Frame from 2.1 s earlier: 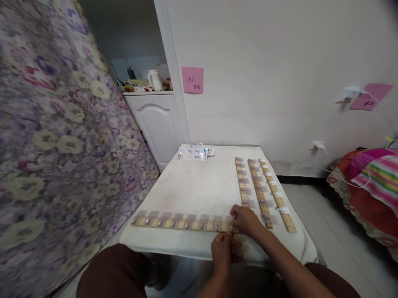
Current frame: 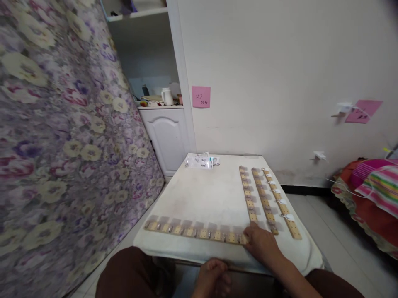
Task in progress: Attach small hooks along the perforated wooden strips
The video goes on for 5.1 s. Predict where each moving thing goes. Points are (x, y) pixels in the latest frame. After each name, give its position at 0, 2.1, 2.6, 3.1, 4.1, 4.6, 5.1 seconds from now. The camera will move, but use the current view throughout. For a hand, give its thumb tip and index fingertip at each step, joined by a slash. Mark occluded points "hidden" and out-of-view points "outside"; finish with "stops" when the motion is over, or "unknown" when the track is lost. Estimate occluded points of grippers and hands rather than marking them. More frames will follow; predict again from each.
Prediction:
perforated wooden strip: (197, 231) hidden hidden hidden (235, 193) (238, 191) (238, 191)
left hand: (226, 262)/(225, 267) (228, 198)/(228, 198) (230, 193)/(232, 196) (229, 201)/(229, 203) unknown

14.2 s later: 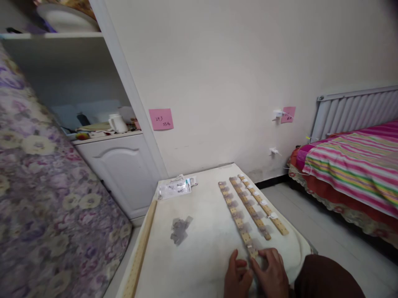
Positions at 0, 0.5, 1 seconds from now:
perforated wooden strip: (238, 218) (233, 224) (231, 226)
left hand: (250, 271)/(238, 251) (257, 273)/(236, 245) (250, 269)/(230, 240)

